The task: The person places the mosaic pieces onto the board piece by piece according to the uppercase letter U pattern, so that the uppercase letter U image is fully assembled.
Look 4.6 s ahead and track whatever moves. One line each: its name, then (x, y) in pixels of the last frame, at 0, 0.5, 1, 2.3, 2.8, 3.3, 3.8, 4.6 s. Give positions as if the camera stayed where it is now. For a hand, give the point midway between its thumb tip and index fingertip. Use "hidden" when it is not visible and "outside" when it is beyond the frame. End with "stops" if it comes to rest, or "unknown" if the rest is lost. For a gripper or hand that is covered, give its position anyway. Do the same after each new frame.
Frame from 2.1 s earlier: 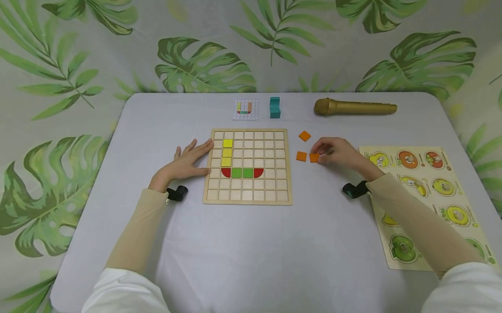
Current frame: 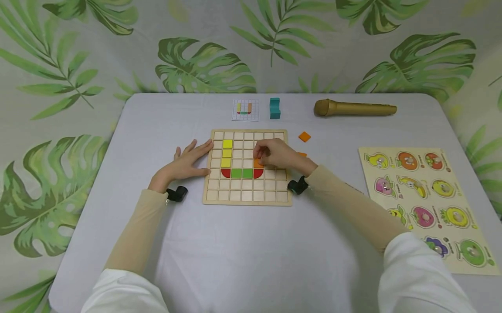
orange square mosaic tile: (302, 156) (302, 156) (302, 156) (301, 157) (278, 152) (260, 153) stops
right hand: (261, 160) (290, 146) (317, 145) (304, 153) (281, 147) (262, 149) (260, 151) (299, 132)

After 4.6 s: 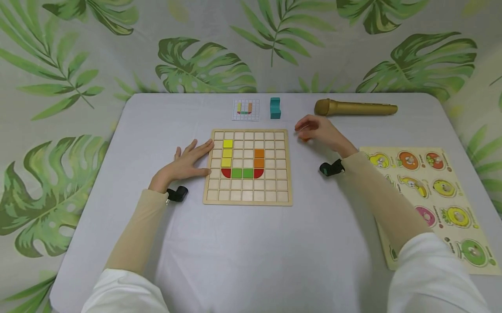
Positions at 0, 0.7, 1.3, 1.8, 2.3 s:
orange square mosaic tile: (305, 138) (304, 136) (307, 136) (284, 137) (259, 144)
right hand: (300, 132) (308, 134) (309, 136) (287, 134) (261, 141)

